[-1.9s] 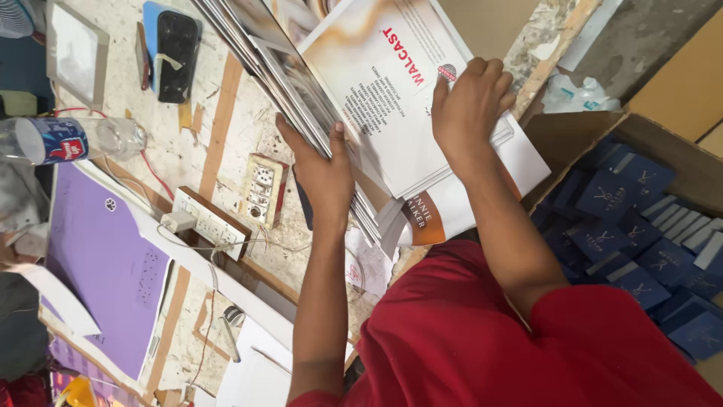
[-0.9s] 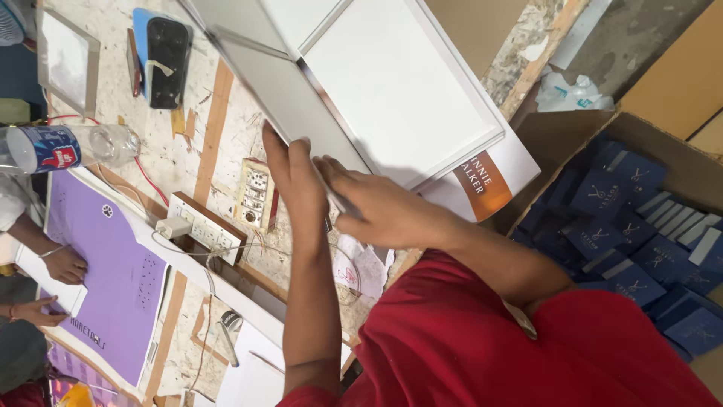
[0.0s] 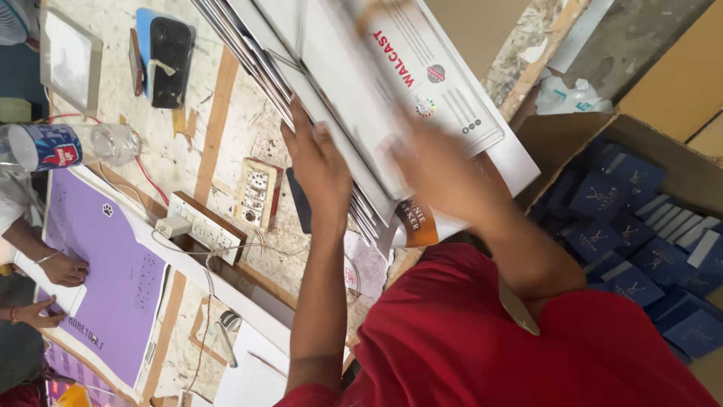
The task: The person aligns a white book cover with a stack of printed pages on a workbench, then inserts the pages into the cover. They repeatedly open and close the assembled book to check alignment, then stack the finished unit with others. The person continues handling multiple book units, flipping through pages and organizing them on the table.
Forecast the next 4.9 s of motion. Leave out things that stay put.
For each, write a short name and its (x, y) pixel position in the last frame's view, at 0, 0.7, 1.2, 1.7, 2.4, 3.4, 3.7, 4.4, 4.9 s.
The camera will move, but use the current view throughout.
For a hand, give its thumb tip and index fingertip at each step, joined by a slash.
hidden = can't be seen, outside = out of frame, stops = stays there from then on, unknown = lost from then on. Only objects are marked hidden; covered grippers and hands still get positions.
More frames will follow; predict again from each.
stack of book covers: (288, 107) (278, 104) (280, 105) (278, 106) (292, 130) (269, 127) (274, 128) (269, 130) (275, 129)
Walcast book cover: (345, 79) (301, 93) (303, 99) hidden hidden hidden hidden hidden hidden
Walcast book cover: (424, 74) (382, 64) (377, 69) (301, 102) (293, 99) hidden hidden hidden hidden
Walcast book cover: hidden hidden hidden (382, 65) (382, 65) (382, 65) (372, 65) (292, 103) (301, 100)
left hand: (332, 127)/(297, 98) (323, 128)/(261, 104) (321, 134)/(264, 109) (285, 136)/(274, 113) (308, 137)/(270, 113) (306, 138)/(282, 121) (311, 153)/(261, 111) (261, 145)/(260, 115) (319, 143)/(248, 118)
right hand: (384, 144)/(397, 102) (434, 98)/(459, 73) (433, 80)/(462, 67) (329, 204)/(328, 155) (364, 207)/(349, 180) (329, 190)/(338, 162) (411, 115)/(454, 80) (314, 188)/(309, 154) (352, 179)/(356, 139)

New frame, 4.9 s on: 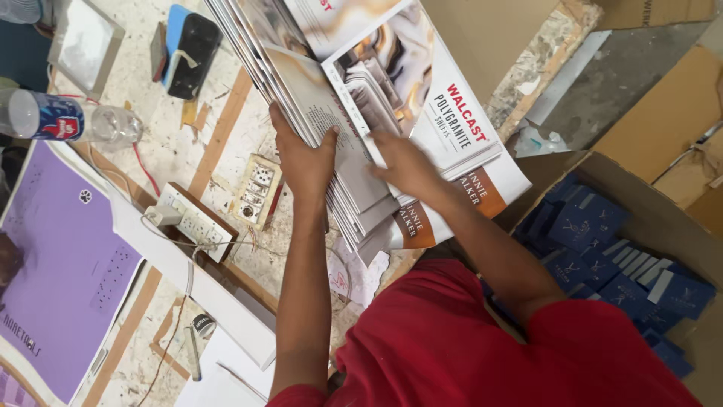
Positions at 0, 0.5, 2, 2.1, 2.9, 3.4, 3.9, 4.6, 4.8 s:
stack of book covers: (294, 113) (296, 115) (296, 119) (296, 120) (266, 117) (290, 122) (291, 114) (298, 115) (293, 119)
Walcast book cover: (390, 74) (385, 71) (318, 107) (319, 108) hidden hidden hidden hidden hidden
Walcast book cover: hidden hidden (375, 79) (376, 75) (296, 104) (314, 110) (315, 103) hidden hidden
Walcast book cover: hidden hidden hidden hidden (375, 71) (372, 83) (374, 80) (317, 110) (313, 112)
left hand: (335, 129)/(267, 101) (335, 129)/(270, 98) (307, 107)/(293, 94) (309, 104)/(289, 93) (306, 121)/(243, 112) (319, 131)/(269, 93) (320, 123)/(280, 91) (326, 129)/(271, 98) (319, 135)/(271, 98)
right hand: (364, 168)/(367, 132) (432, 117)/(468, 94) (447, 138)/(477, 113) (437, 136)/(460, 114) (352, 238)/(354, 170) (433, 120)/(460, 95) (435, 115)/(463, 98) (433, 124)/(467, 96) (426, 124)/(462, 95)

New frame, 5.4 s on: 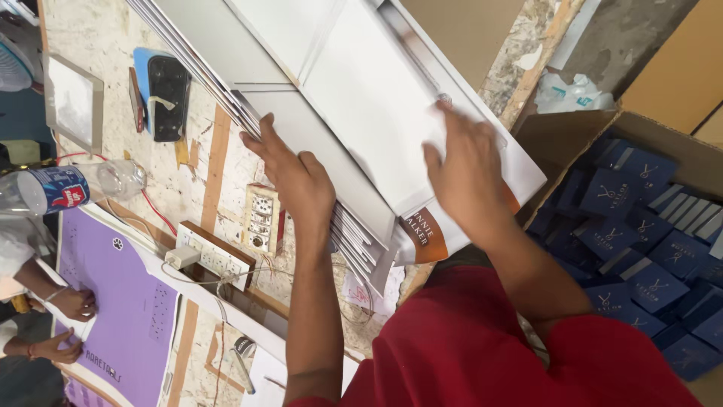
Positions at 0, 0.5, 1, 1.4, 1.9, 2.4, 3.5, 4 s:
stack of book covers: (271, 136) (272, 119) (262, 123) (258, 126) (271, 126) (270, 131) (263, 120) (258, 116)
Walcast book cover: (356, 79) (297, 97) (285, 99) hidden hidden hidden hidden hidden
Walcast book cover: hidden (403, 76) (378, 75) (354, 79) (305, 115) (298, 119) hidden hidden
Walcast book cover: hidden hidden hidden hidden (364, 74) (359, 73) (274, 97) hidden
Walcast book cover: hidden hidden hidden hidden hidden hidden (355, 74) (286, 87)
left hand: (301, 157)/(264, 116) (316, 143)/(271, 116) (306, 149)/(272, 109) (299, 137)/(278, 110) (311, 139)/(264, 100) (308, 139)/(267, 98) (303, 136)/(254, 99) (289, 121)/(257, 98)
right hand: (422, 147)/(434, 103) (359, 197)/(367, 174) (434, 109)/(463, 89) (403, 124)/(434, 95) (426, 112)/(463, 82) (420, 110)/(454, 90) (420, 111)/(447, 96) (355, 177)/(376, 140)

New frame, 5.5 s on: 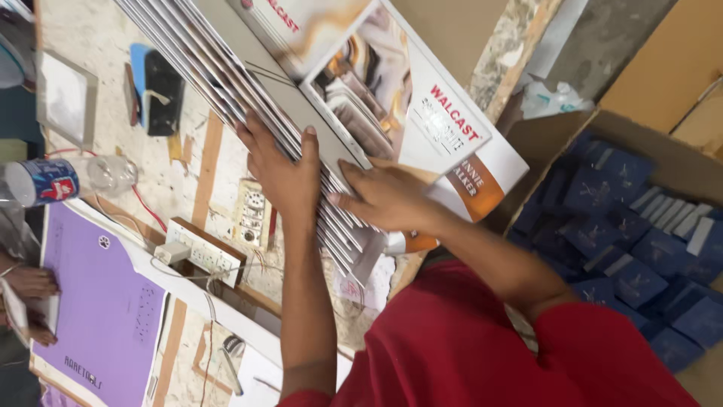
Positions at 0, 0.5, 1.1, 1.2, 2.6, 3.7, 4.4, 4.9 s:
stack of book covers: (260, 124) (260, 129) (253, 126) (256, 126) (256, 137) (261, 137) (260, 142) (251, 147)
Walcast book cover: (373, 74) (361, 75) (287, 109) (285, 109) hidden hidden hidden hidden
Walcast book cover: hidden hidden (369, 75) (369, 75) (348, 88) (285, 130) hidden hidden
Walcast book cover: hidden hidden hidden hidden hidden (359, 89) (348, 88) (281, 123)
left hand: (306, 138)/(249, 115) (305, 141)/(249, 112) (308, 137)/(255, 115) (310, 144)/(251, 114) (305, 156)/(260, 120) (310, 144)/(264, 120) (306, 152)/(262, 124) (301, 154)/(256, 129)
right hand: (336, 201)/(344, 165) (415, 115)/(442, 96) (335, 212)/(333, 174) (352, 191)/(359, 162) (393, 131)/(431, 97) (344, 149)/(346, 151) (400, 128)/(428, 109) (337, 242)/(327, 190)

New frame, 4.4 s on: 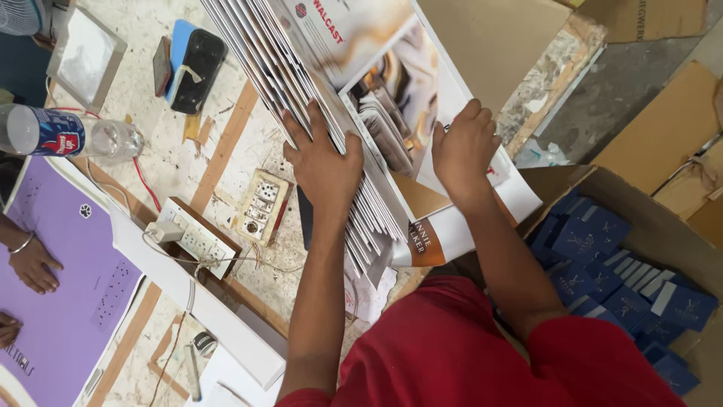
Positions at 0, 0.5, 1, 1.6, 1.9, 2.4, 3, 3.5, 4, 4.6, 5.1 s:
stack of book covers: (305, 119) (297, 121) (308, 123) (352, 110) (370, 136) (402, 131) (363, 123) (375, 126) (364, 124) (353, 120) (363, 103)
Walcast book cover: (395, 79) (338, 100) (339, 100) hidden hidden hidden hidden hidden hidden hidden hidden
left hand: (350, 135)/(309, 100) (345, 135)/(303, 105) (349, 134)/(300, 107) (401, 110)/(354, 81) (423, 129)/(377, 94) (443, 153)/(404, 108) (438, 149)/(396, 107) (331, 135)/(284, 137) (340, 124)/(323, 152) (316, 125)/(314, 141) (336, 108)/(327, 114)
right hand: (438, 125)/(468, 110) (376, 225)/(375, 171) (403, 216)/(377, 163) (390, 149)/(377, 131) (343, 170)/(341, 159) (430, 182)/(430, 174) (433, 206)/(432, 170) (408, 209)/(453, 148) (431, 188)/(446, 153) (420, 168)/(437, 125) (413, 185)/(410, 158)

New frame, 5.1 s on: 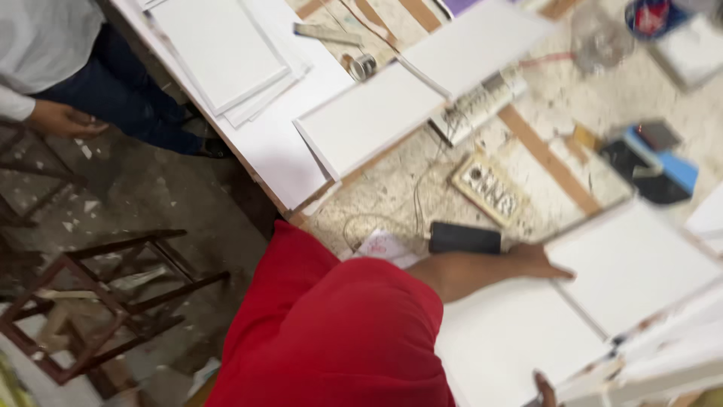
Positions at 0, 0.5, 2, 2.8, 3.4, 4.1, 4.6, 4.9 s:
stack of book covers: (587, 317) (585, 305) (573, 264) (576, 265) (591, 284) (606, 271) (613, 276) (606, 271)
grey-lined book cover: hidden hidden (635, 338) (634, 321) (622, 307) hidden hidden hidden
grey-lined book cover: hidden hidden hidden hidden (667, 351) (684, 349) (641, 290) (634, 285)
grey-lined book cover: hidden hidden hidden hidden hidden hidden (691, 370) (671, 350)
left hand: (572, 282)/(547, 257) (557, 276)/(526, 253) (592, 272)/(605, 211) (603, 275)/(646, 246) (622, 300)/(651, 250) (619, 284)/(650, 241) stops

